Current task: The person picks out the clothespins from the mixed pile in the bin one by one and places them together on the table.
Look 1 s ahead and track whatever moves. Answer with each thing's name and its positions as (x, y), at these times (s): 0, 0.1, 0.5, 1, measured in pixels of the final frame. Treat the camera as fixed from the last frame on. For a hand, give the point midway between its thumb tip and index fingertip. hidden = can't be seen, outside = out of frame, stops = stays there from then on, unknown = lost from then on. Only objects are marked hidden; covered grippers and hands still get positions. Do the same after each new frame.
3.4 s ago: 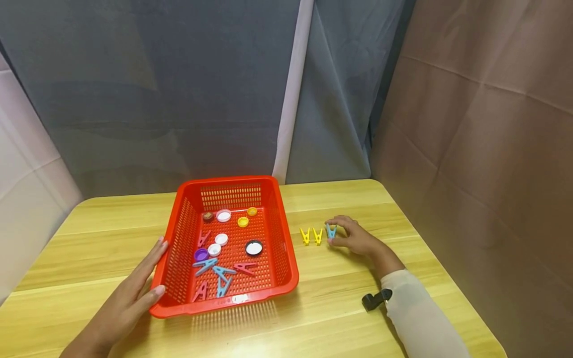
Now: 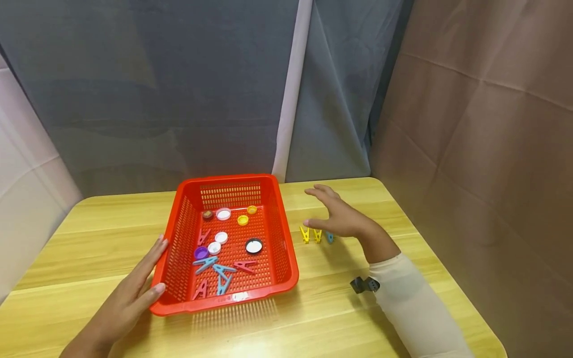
right hand: (293, 206) (287, 204) (267, 199) (240, 208)

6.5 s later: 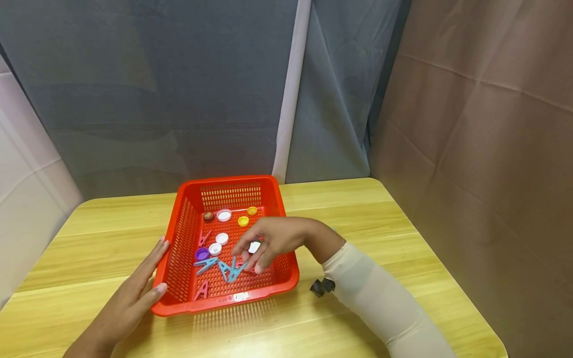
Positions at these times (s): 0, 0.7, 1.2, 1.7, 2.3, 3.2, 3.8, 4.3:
light blue clothespin: (235, 271) (241, 275) (243, 277) (244, 280) (241, 271) (237, 256) (243, 247) (269, 234)
right hand: (233, 264) (232, 266) (235, 271) (235, 276) (230, 264) (223, 253) (227, 249) (253, 236)

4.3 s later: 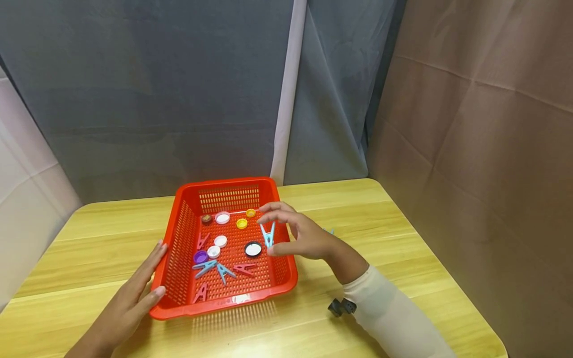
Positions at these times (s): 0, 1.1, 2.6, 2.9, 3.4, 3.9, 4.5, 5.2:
light blue clothespin: (268, 236) (307, 239) (309, 258) stops
right hand: (251, 237) (292, 238) (293, 260) (294, 259) (295, 259) (294, 252) (286, 233) (238, 249)

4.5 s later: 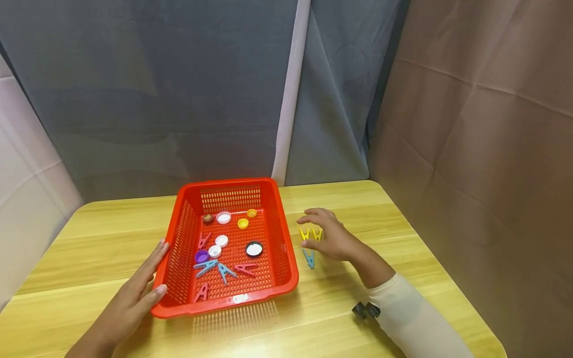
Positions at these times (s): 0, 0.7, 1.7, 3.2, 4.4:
right hand: (287, 233) (239, 248) (214, 280) (218, 274) unknown

